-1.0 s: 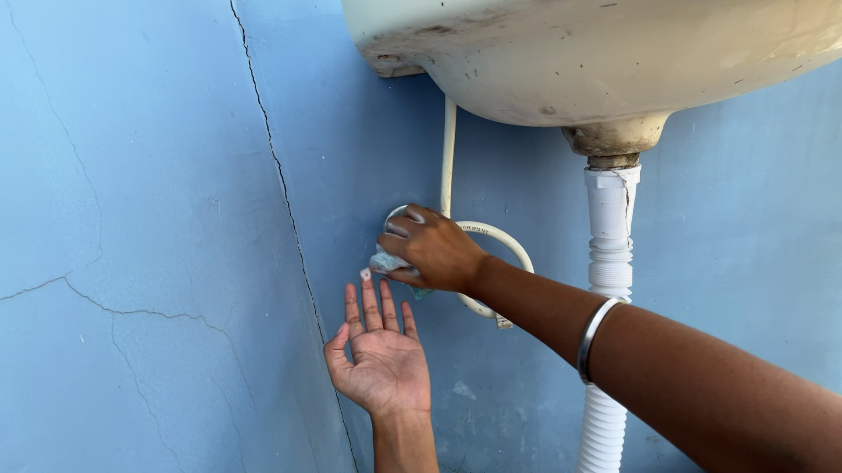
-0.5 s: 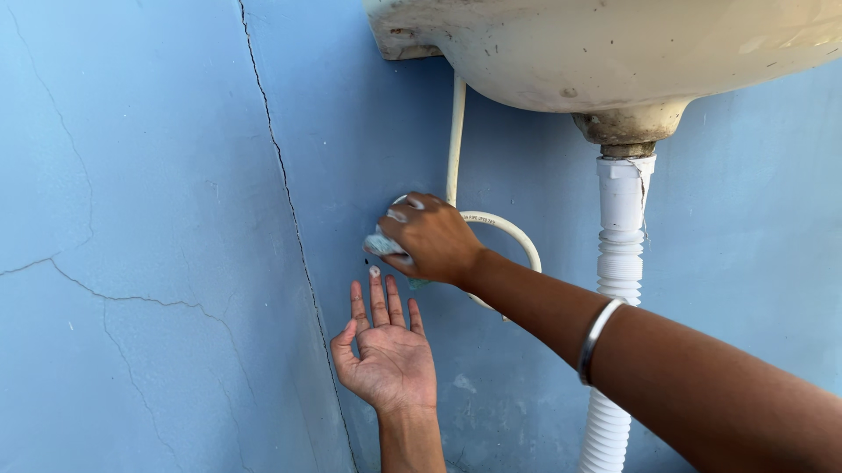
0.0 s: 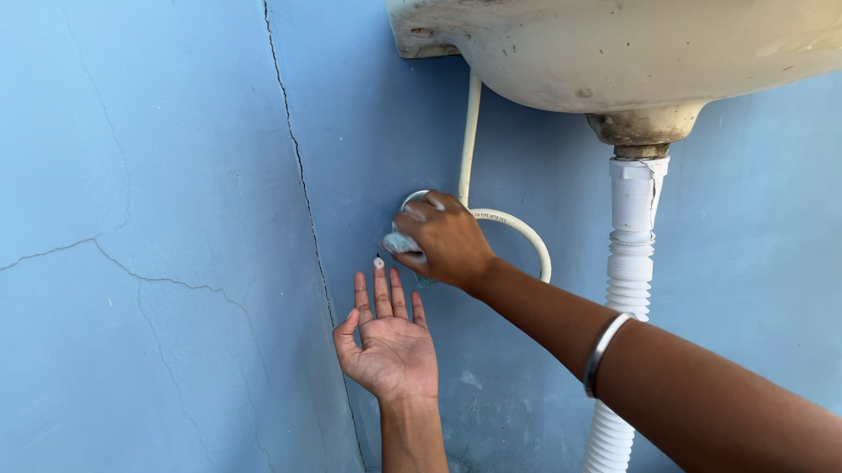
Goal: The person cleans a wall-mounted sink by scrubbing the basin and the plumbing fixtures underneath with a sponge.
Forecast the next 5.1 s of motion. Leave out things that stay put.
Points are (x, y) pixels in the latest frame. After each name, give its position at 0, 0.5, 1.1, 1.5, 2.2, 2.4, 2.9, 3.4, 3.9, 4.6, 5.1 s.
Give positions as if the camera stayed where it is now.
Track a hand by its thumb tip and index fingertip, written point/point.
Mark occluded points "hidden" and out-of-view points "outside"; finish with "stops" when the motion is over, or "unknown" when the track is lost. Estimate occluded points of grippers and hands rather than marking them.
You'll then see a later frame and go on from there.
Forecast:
blue-green sponge: (400, 244) (397, 249) (411, 242) (423, 241) (421, 234) (453, 246) (483, 203) (476, 190) (468, 206) (464, 192) (485, 241)
left hand: (351, 311)/(361, 271) (342, 314)/(353, 271) (346, 317)/(357, 274) (353, 316)/(364, 276) (348, 310)/(350, 278) (361, 300)/(350, 280) (463, 302)/(464, 273) (445, 294)/(459, 273) (451, 265)/(462, 250) (447, 268)/(453, 245) (444, 253)/(439, 235)
right hand: (377, 252)/(398, 227) (392, 270)/(392, 232) (393, 246)/(404, 222) (381, 205)/(390, 223) (423, 260)/(426, 215) (472, 264)/(451, 230) (494, 145)/(475, 190) (454, 136)/(466, 155) (454, 163)/(456, 181) (444, 189)/(452, 181) (524, 271)/(488, 237)

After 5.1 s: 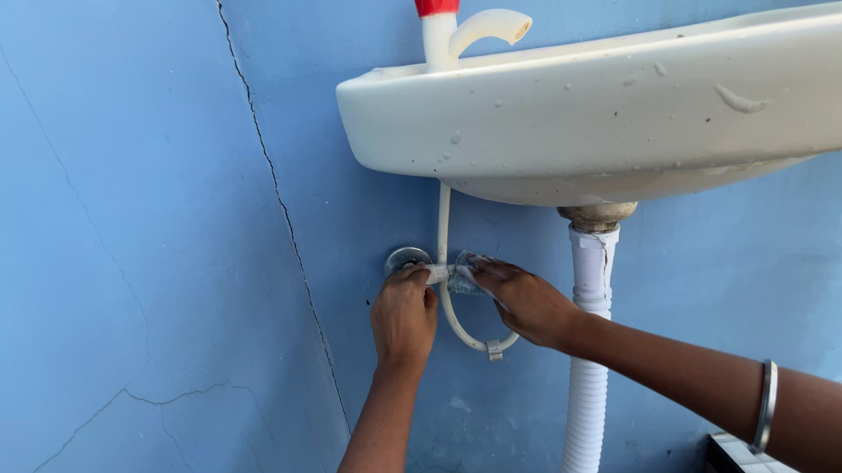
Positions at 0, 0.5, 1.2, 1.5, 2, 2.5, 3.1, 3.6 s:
blue-green sponge: (466, 273) (498, 292) (503, 281) (465, 284) (496, 251) (475, 330) (466, 349) (462, 356)
chrome valve knob: hidden hidden hidden hidden hidden (428, 342) (424, 337) (416, 320)
left hand: (430, 287)/(425, 271) (435, 320)/(407, 322) (433, 311)/(414, 320) (432, 309)/(416, 320) (424, 350)/(405, 369) (452, 346)/(407, 315) (438, 358)/(403, 311) (426, 338)/(407, 306)
right hand: (500, 299)/(469, 270) (530, 317)/(500, 278) (514, 300)/(506, 275) (497, 298)/(476, 274) (512, 268)/(504, 225) (472, 351)/(471, 320) (426, 365)/(424, 320) (421, 325)/(433, 346)

